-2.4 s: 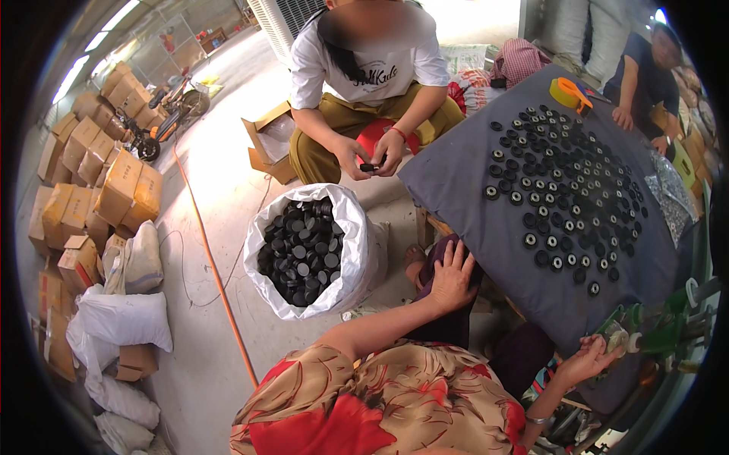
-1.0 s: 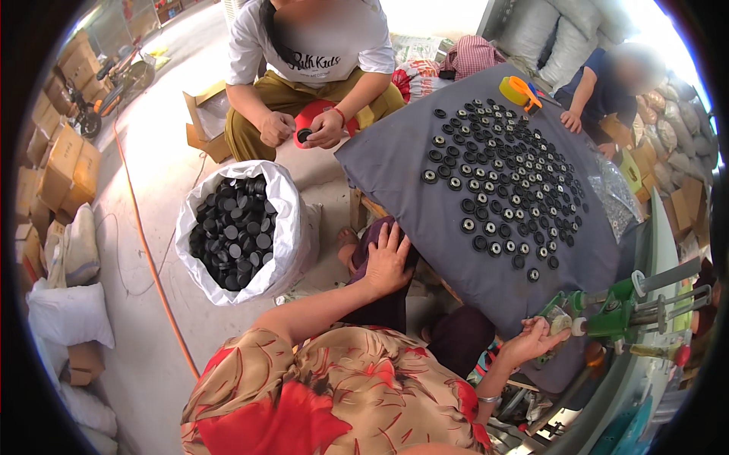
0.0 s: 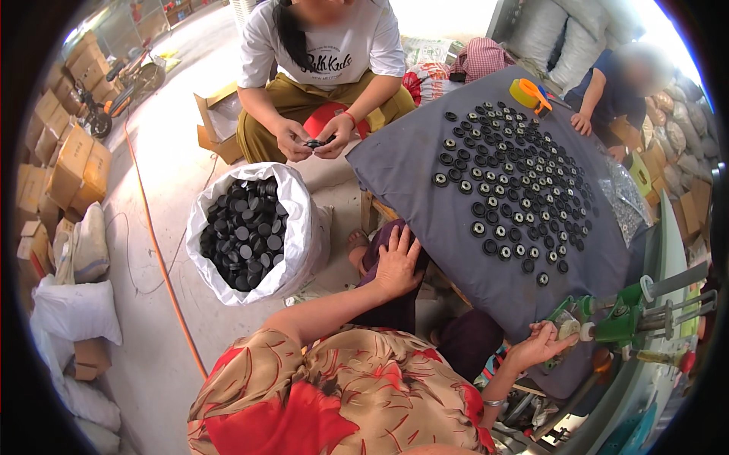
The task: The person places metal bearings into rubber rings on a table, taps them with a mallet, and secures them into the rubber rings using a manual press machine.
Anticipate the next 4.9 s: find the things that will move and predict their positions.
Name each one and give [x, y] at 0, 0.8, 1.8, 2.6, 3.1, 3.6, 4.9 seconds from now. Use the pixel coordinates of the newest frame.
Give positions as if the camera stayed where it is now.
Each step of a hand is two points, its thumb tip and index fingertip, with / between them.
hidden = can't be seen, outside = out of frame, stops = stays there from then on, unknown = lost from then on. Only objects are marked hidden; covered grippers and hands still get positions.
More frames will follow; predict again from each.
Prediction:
black rubber ring: hidden hidden hidden [568, 321] [567, 326] [566, 327] [556, 305]
press lever with red knob: [665, 358] [665, 358] [665, 358] [665, 358] [665, 358] [649, 375] [661, 354]
left hand: [419, 273]/[418, 236] [417, 270]/[416, 233] [441, 223]/[450, 201] [558, 327]/[589, 296] [561, 333]/[586, 298] [561, 334]/[585, 298] [553, 306]/[564, 287]
right hand: [548, 324]/[577, 331] [547, 323]/[576, 330] [540, 321]/[567, 321] [546, 393]/[571, 396] unknown

